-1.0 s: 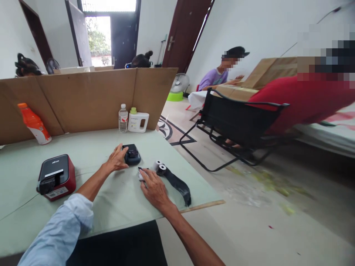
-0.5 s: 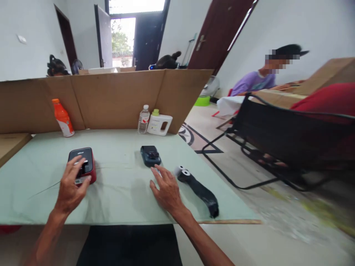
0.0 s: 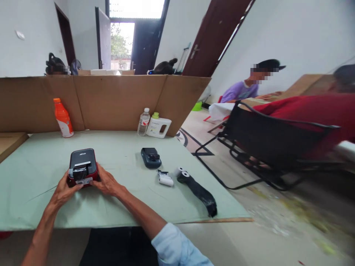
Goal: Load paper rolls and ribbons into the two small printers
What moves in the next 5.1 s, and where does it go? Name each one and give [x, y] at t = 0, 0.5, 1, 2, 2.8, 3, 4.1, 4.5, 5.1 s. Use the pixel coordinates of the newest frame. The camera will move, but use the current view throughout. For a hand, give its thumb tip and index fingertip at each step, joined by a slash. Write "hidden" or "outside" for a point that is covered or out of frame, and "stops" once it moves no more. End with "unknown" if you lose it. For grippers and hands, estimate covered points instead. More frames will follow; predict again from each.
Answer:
red and black label printer: [83, 167] [118, 168] [126, 169] stops
left hand: [85, 183]/[79, 168] [119, 185]/[109, 165] [123, 185]/[114, 164] [116, 180]/[120, 172] [117, 180]/[119, 166] [118, 179]/[119, 165] [116, 180]/[119, 174] stops
right hand: [90, 183]/[91, 162] [124, 185]/[127, 164] [131, 186]/[135, 164] [135, 178]/[127, 173] [134, 178]/[129, 165] [131, 176]/[127, 166] [135, 180]/[124, 174] [136, 179]/[127, 169] [133, 176]/[126, 171]

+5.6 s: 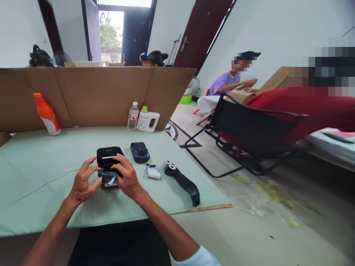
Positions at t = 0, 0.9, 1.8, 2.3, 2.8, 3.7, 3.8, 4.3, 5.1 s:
red and black label printer: [110, 168] [111, 168] [111, 169] [113, 153] stops
black ribbon roll with white core: hidden [109, 166] [110, 161] [110, 154] [138, 153] [168, 144] [167, 146] [167, 153] [172, 156]
left hand: [100, 177]/[102, 170] [100, 161]/[103, 155] [106, 173]/[106, 163] [107, 159]/[108, 151] [140, 155]/[144, 153] [168, 145]/[172, 145] [167, 146]/[171, 146] [171, 164]/[176, 154] [176, 163]/[177, 163]
right hand: [118, 172]/[110, 170] [114, 163]/[108, 164] [114, 158]/[109, 160] [114, 143]/[115, 149] [159, 133]/[154, 138] [200, 159]/[198, 166] [199, 161]/[198, 167] [199, 177]/[195, 180] [205, 189]/[195, 178]

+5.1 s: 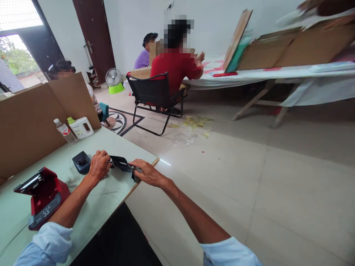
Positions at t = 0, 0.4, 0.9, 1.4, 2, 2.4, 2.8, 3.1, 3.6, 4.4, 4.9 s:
black ribbon roll with loose tail: [110, 165] [112, 165] [106, 169] [101, 189] [69, 225] [51, 218] [59, 204] [60, 206] [61, 207] [55, 198] [56, 213]
left hand: [110, 164]/[111, 163] [111, 168]/[112, 168] [106, 171]/[111, 165] [91, 193]/[97, 192] [58, 234]/[61, 231] [31, 234]/[32, 222] [28, 229]/[31, 220] [42, 221]/[44, 211] [53, 225]/[53, 208] [36, 207]/[43, 206] [23, 201]/[23, 190]
right hand: [135, 171]/[126, 167] [136, 171]/[125, 165] [140, 175]/[134, 168] [108, 199]/[104, 186] [70, 226]/[58, 230] [52, 214]/[48, 216] [56, 201]/[51, 207] [63, 197]/[57, 203] [58, 203]/[56, 205] [58, 205]/[60, 201] [61, 211]/[51, 218]

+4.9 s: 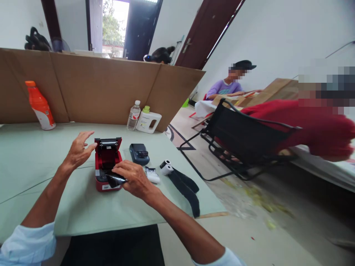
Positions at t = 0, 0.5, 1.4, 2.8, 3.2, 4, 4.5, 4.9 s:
red and black label printer: [109, 168] [110, 169] [111, 168] [110, 166] [103, 164] [73, 165] [76, 162] [76, 162]
black ribbon roll with loose tail: [110, 171] [108, 174] [110, 180] [110, 176] [102, 174] [70, 175] [69, 170] [68, 171]
left hand: [96, 143]/[97, 133] [101, 149]/[103, 146] [99, 185]/[103, 164] [103, 184]/[100, 159] [98, 181]/[92, 156] [71, 180]/[62, 159] [60, 178]/[61, 159] [87, 169]/[83, 152]
right hand: [119, 175]/[111, 174] [114, 181]/[107, 176] [114, 191]/[108, 181] [114, 186]/[122, 156] unknown

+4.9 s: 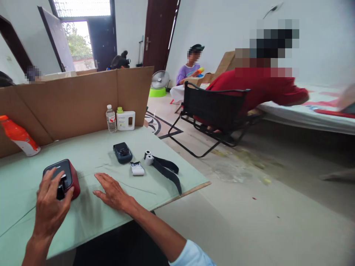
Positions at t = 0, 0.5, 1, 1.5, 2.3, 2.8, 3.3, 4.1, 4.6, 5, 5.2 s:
red and black label printer: [62, 180] [59, 182] [51, 187] stops
small dark blue printer: [123, 153] [123, 153] [123, 153] [122, 152] [103, 172] [102, 177] stops
black ribbon roll with loose tail: [56, 192] [54, 193] [46, 195] stops
left hand: [69, 184]/[62, 170] [62, 195]/[48, 180] [52, 196]/[39, 175] [122, 162]/[116, 149] [102, 186]/[100, 169] [99, 190]/[96, 172] [99, 190]/[98, 178] [99, 190]/[97, 178] [93, 181]/[96, 173] [93, 174]/[95, 168] [94, 174]/[95, 165]
right hand: [94, 193]/[92, 175] [68, 200]/[72, 177] [84, 183]/[82, 168] [127, 150]/[128, 148] [109, 174]/[107, 166] [107, 190]/[107, 170] [106, 190]/[108, 170] [106, 167]/[102, 163] [106, 168]/[102, 162] [106, 168]/[104, 161] [106, 174]/[105, 163]

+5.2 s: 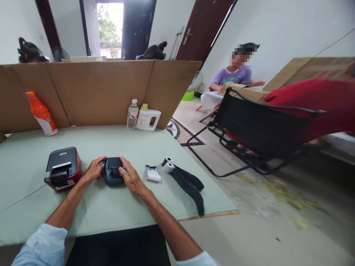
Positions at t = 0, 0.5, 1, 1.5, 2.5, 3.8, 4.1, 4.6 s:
left hand: [105, 165]/[107, 157] [105, 169]/[107, 158] [107, 172]/[108, 158] [107, 170]/[109, 158] [107, 170]/[109, 157] [110, 165]/[114, 158] stops
right hand: [119, 168]/[119, 157] [113, 184]/[118, 162] [113, 184]/[119, 163] [113, 184]/[118, 161] [111, 185]/[116, 157] [121, 179]/[121, 163] [121, 173]/[118, 168] [120, 174]/[116, 173]

